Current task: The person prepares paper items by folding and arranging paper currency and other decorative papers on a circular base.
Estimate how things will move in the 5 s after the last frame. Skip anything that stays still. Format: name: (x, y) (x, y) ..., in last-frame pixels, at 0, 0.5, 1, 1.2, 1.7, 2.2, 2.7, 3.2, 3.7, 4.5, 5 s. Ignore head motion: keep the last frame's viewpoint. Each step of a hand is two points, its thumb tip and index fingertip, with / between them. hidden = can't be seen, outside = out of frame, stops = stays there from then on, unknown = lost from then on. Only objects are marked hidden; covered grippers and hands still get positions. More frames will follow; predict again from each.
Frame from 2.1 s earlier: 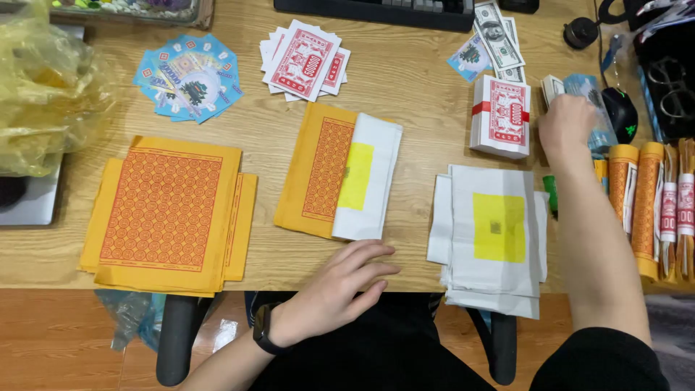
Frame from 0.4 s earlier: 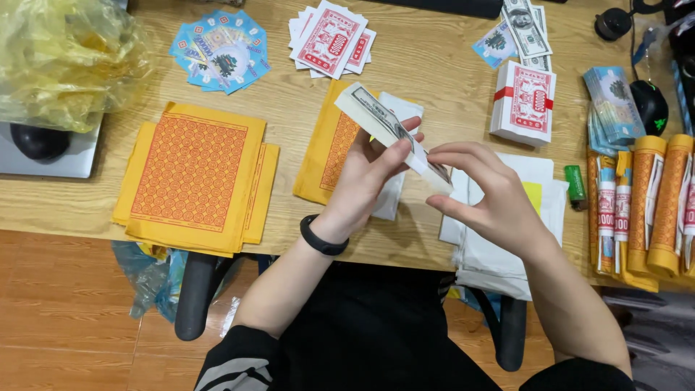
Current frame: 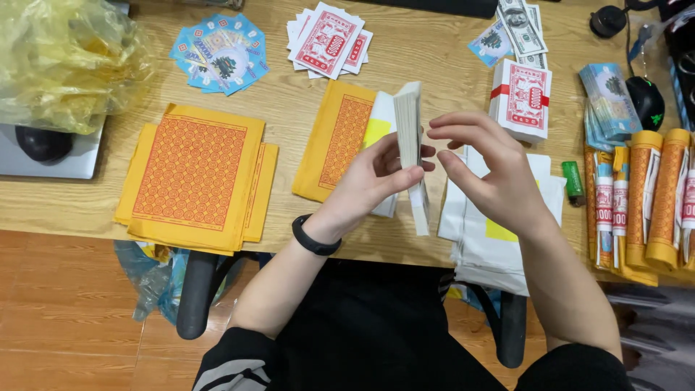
stack of paper dollar bills: (410, 139) (440, 155) (416, 167) (402, 156) (386, 155) (336, 156) (353, 170) (361, 178) (379, 198) (380, 211) (375, 213)
stack of paper dollar bills: hidden hidden (455, 157) (431, 194) (419, 234) (593, 123) (577, 127) (569, 125) stops
green lighter: (572, 181) (572, 181) (572, 181) (572, 181) (572, 181) (572, 181) (572, 181) (593, 179) (634, 149) (383, 240) (386, 240)
white paper band: (419, 215) (420, 231) hidden hidden hidden (419, 288) stops
left hand: (424, 174)/(422, 134) (439, 200)/(439, 145) (417, 175)/(430, 150) (408, 143)/(413, 149) (388, 130)/(417, 136) (330, 135)/(361, 130) (353, 148)/(376, 144) (340, 148)/(386, 151) (364, 175)/(404, 165) (363, 185)/(410, 178) (351, 183)/(400, 170)
right hand: (440, 151)/(429, 132) (461, 142)/(453, 105) (445, 156)/(467, 151) (421, 206)/(440, 196) (395, 207)/(396, 200) (566, 132)/(576, 120) (606, 120)/(624, 106) (582, 178)/(595, 187) (617, 138)/(635, 147) (383, 254)/(380, 219) (406, 237)/(413, 232)

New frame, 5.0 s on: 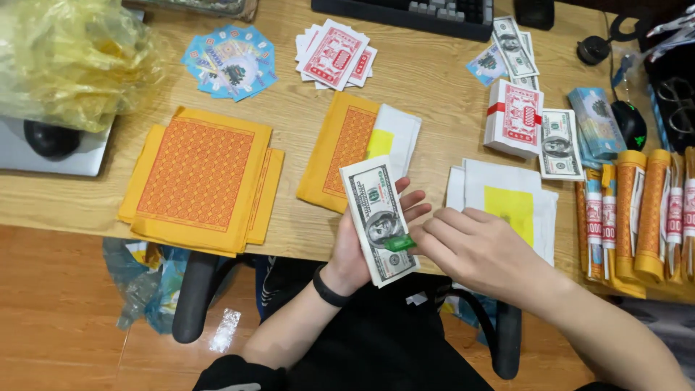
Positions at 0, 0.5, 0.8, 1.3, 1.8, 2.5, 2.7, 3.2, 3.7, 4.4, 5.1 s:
stack of paper dollar bills: (380, 220) (369, 202) (366, 207) (362, 203) (362, 202) (360, 205) (361, 201) (381, 200) (366, 194) (362, 198) (364, 202)
green lighter: (397, 242) (360, 219) (392, 213) (344, 230) (352, 211) (346, 234) (348, 214) (359, 239) (352, 200) (348, 208) (353, 224)
left hand: (357, 190)/(405, 179) (341, 184)/(388, 162) (336, 176)/(387, 158) (334, 181)/(370, 168) (339, 180)/(381, 172) (351, 184)/(399, 182) (355, 187)/(401, 185) (322, 197)/(359, 194) (317, 208)/(352, 207) (333, 206)/(366, 206) (324, 209)/(354, 208)
right hand: (415, 241)/(422, 236) (366, 233)/(377, 227) (400, 224)/(401, 206) (359, 232)/(354, 226) (360, 223)/(358, 204) (363, 227)/(356, 222) (362, 223)/(360, 210) (372, 228)/(365, 225) (361, 209)/(363, 197) (362, 221)/(361, 210) (372, 227)/(370, 218)

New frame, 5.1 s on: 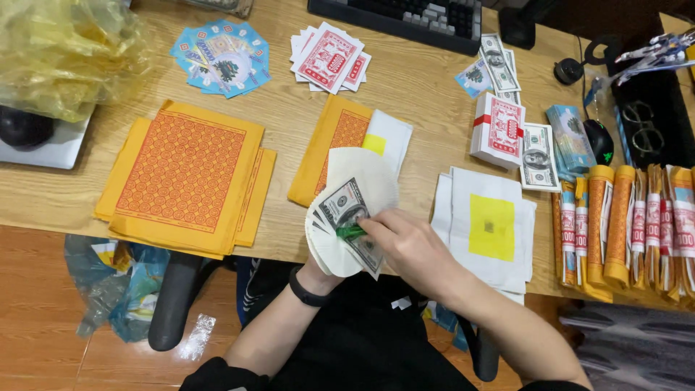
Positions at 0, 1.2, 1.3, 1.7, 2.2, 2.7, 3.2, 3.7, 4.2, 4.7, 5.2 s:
stack of paper dollar bills: (352, 209) (340, 202) (337, 198) (344, 211) (345, 202) (418, 222) (412, 216) (398, 208) (401, 210) (385, 203) (385, 201)
green lighter: (350, 231) (332, 222) (333, 215) (326, 248) (340, 221) (366, 230) (395, 241) (394, 242) (386, 251) (562, 252) (540, 250)
left hand: (311, 214)/(341, 214) (309, 220)/(336, 218) (304, 224)/(331, 223) (328, 193)/(359, 190) (333, 197)/(362, 195) (390, 244)/(405, 229) (386, 233)/(388, 210) (385, 220)/(375, 203) (383, 217)/(375, 206) (360, 205)/(355, 188) (362, 205)/(357, 185)
right hand: (364, 234)/(362, 225) (334, 238)/(342, 225) (337, 232)/(344, 220) (345, 235)/(335, 231) (335, 235)/(347, 222) (390, 254)/(398, 245) (406, 244)/(405, 237) (404, 247)/(393, 227) (397, 253)/(383, 236) (559, 254)/(572, 249) (534, 255)/(540, 244)

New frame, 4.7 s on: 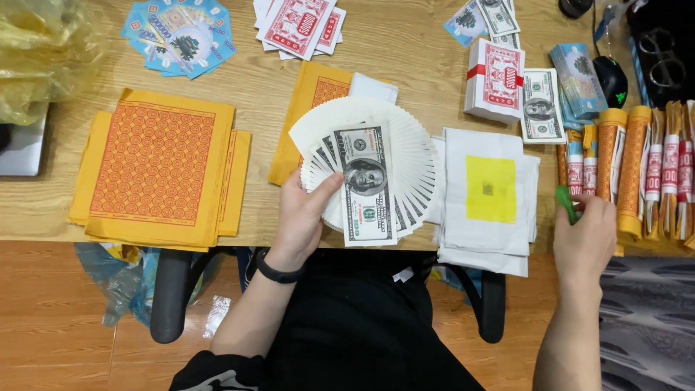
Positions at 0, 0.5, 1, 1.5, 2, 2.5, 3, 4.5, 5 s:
stack of paper dollar bills: (367, 171) (366, 169) (408, 172) (383, 175) (351, 172) (342, 173) (340, 174) (340, 174) (343, 152)
thin stack of paper dollar bills: hidden hidden hidden hidden hidden hidden hidden (350, 172) (352, 196)
green lighter: (566, 203) (543, 203) stops
left hand: (340, 176)/(335, 158) (339, 176)/(334, 155) (380, 189)/(373, 169) (362, 183)/(355, 167) (333, 172)/(311, 121) (350, 192)/(358, 184) (348, 196)/(357, 191) (348, 198)/(354, 196) (341, 176)/(339, 189)
right hand: (563, 206)/(577, 198) (537, 209)/(543, 196) (496, 179)/(496, 163) (407, 158)/(414, 121) (371, 164)/(365, 131) (354, 162)/(348, 127) (336, 165)/(324, 137) (346, 173)/(329, 142) (366, 165)/(358, 108)

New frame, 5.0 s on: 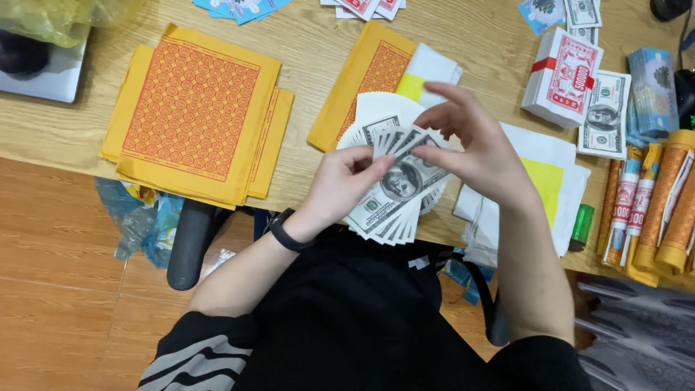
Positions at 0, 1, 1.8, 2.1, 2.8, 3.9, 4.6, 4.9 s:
thin stack of paper dollar bills: (397, 185) (428, 193) (431, 207) (435, 207) (438, 210) (528, 165) (558, 175) (519, 174)
left hand: (387, 161)/(382, 175) (413, 145)/(406, 136) (426, 162)/(428, 153) (432, 183)/(437, 169) (436, 185)/(446, 174) (484, 177)/(502, 155) (524, 215)/(526, 177) (509, 228)/(525, 225)
right hand: (419, 154)/(425, 92) (426, 188)/(432, 166) (429, 203)/(432, 182) (432, 198)/(433, 179) (433, 204)/(434, 187) (512, 166)/(528, 144) (553, 176)/(589, 157) (555, 168)/(553, 150)

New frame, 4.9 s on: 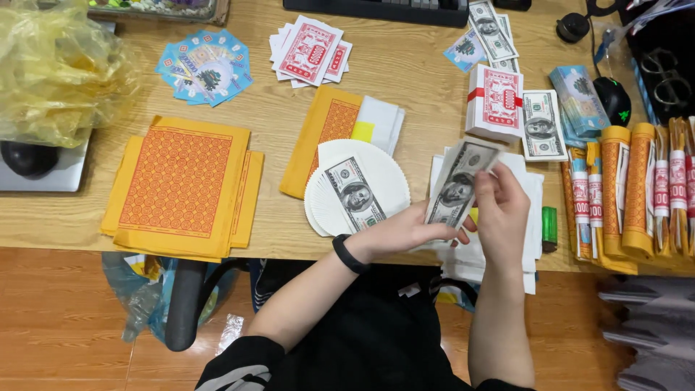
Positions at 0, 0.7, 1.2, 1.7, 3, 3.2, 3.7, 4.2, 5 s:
thin stack of paper dollar bills: (459, 185) (446, 209) (458, 186) (385, 195) (416, 233) (453, 78) (409, 68) stops
left hand: (459, 233)/(473, 228) (431, 233)/(450, 215) (407, 190)/(410, 182) (418, 212)/(414, 165) (400, 250)/(425, 228) (371, 210)/(373, 175) (366, 203)/(376, 190) (384, 236)/(380, 233) (360, 217)/(367, 210)
right hand: (491, 174)/(486, 160) (466, 196)/(462, 185) (496, 196)/(502, 180) (427, 204)/(427, 171) (451, 206)/(441, 192) (502, 88)/(494, 85) (451, 78)/(452, 74) (457, 76)/(458, 75) (442, 143)/(441, 133)

